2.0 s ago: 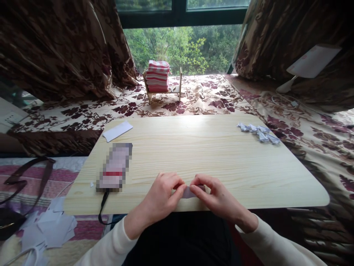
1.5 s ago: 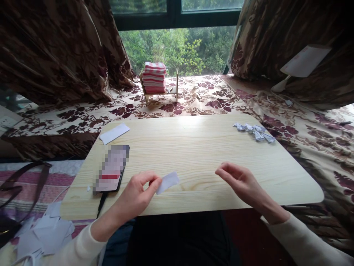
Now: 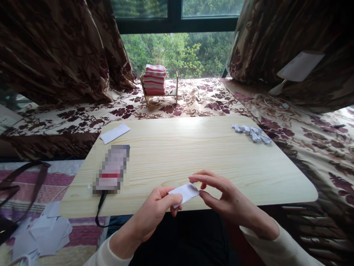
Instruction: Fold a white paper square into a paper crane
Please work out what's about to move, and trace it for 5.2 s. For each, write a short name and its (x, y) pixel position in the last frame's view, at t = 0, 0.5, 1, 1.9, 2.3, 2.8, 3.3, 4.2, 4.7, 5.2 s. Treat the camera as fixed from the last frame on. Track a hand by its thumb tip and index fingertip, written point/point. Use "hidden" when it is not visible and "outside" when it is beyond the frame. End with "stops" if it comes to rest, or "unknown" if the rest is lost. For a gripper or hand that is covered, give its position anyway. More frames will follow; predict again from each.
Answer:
white folded paper sheet: (184, 194) (180, 195) (180, 183) (176, 180) (175, 178) (173, 178) (176, 179) (182, 169) (186, 174) (191, 173)
left hand: (184, 196)/(184, 207) (180, 184)/(183, 208) (187, 187)/(187, 189) (169, 167)/(177, 178) (167, 166)/(179, 178) (168, 167)/(176, 175) (174, 167)/(184, 176) (173, 155)/(178, 160) (175, 159)/(178, 170) (176, 165)/(178, 150)
right hand: (203, 192)/(188, 180) (192, 193)/(185, 195) (190, 183)/(188, 191) (190, 174)/(178, 167) (187, 177)/(177, 169) (186, 177)/(175, 171) (186, 175)/(178, 172) (187, 203)/(178, 207) (207, 172)/(196, 155) (193, 170)/(190, 164)

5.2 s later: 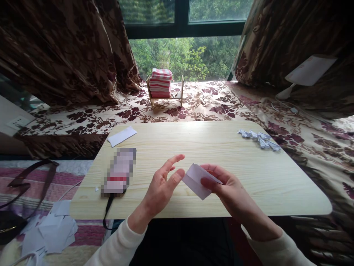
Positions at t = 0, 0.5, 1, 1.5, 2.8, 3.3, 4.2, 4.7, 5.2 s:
white folded paper sheet: (199, 181) (193, 195) (194, 192) (192, 193) (190, 195) stops
left hand: (185, 172)/(185, 157) (185, 190)/(186, 170) (194, 206)/(198, 191) (194, 206)/(196, 191) (189, 205)/(190, 190) (189, 204)/(191, 191) stops
right hand: (201, 178)/(197, 171) (199, 183)/(197, 186) (200, 183)/(199, 187) (199, 185)/(193, 185) (197, 194)/(190, 188) (198, 195)/(191, 189) (198, 196)/(190, 189) (198, 196)/(191, 190) (197, 198)/(191, 192)

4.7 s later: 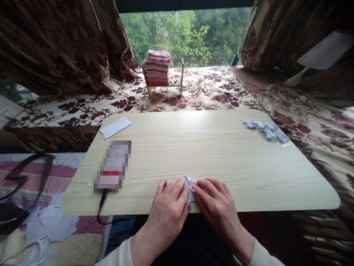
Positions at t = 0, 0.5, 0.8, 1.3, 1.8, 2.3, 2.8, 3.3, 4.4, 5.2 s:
white folded paper sheet: (189, 190) (189, 190) (189, 190) (190, 198) (192, 197) (197, 196) (194, 195) (189, 197) (186, 193) (187, 191)
left hand: (187, 201)/(192, 188) (187, 201)/(191, 187) (186, 193)/(193, 182) (187, 192)/(190, 181) (190, 192)/(194, 182) (190, 193)/(193, 183) (189, 194)/(191, 185) (183, 180)/(186, 180) (179, 193)/(185, 186) (178, 193)/(185, 180)
right hand: (198, 192)/(190, 185) (196, 193)/(190, 187) (196, 194)/(190, 187) (198, 196)/(192, 189) (198, 191)/(195, 182) (221, 190)/(220, 179) (205, 189)/(198, 187) (204, 189)/(194, 187) (192, 177)/(186, 179) (190, 180)/(185, 182)

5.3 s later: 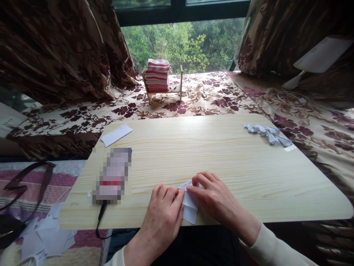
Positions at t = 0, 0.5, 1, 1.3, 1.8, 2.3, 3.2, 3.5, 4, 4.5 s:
white folded paper sheet: (189, 202) (192, 199) (193, 198) (191, 200) (192, 198) (192, 204) (203, 196) (201, 200) (201, 202) (203, 202)
left hand: (182, 203)/(187, 189) (185, 205)/(188, 192) (182, 199)/(190, 186) (179, 198)/(187, 187) (181, 196)/(190, 187) (186, 184)/(190, 186) (192, 182)/(196, 191) (194, 184)/(198, 193) (196, 185)/(195, 196) (194, 183)/(197, 196)
right hand: (194, 190)/(187, 191) (210, 198)/(193, 189) (204, 200)/(191, 191) (200, 198)/(189, 185) (202, 172)/(198, 171) (197, 179)/(196, 181) (202, 181)/(196, 186) (201, 182)/(193, 187) (201, 184)/(190, 185) (201, 183)/(190, 184)

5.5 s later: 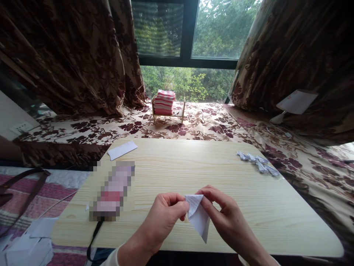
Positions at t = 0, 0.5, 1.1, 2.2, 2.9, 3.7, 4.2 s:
white folded paper sheet: (198, 214) (198, 213) (196, 205) (202, 210) (202, 212) (201, 215) (197, 211)
left hand: (190, 205)/(185, 217) (191, 206)/(190, 217) (188, 208)/(192, 215) (193, 208)/(196, 218) (189, 210)/(198, 214) (188, 208)/(194, 218) (192, 204)/(192, 212)
right hand: (200, 196)/(196, 204) (196, 198)/(198, 206) (199, 199)/(200, 208) (202, 205)/(195, 192) (202, 207)/(196, 193) (205, 192)/(202, 209) (200, 201)/(205, 216)

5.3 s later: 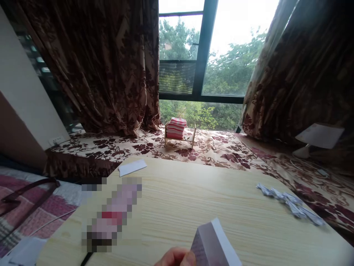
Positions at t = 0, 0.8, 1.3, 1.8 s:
white folded paper sheet: hidden outside outside (200, 258)

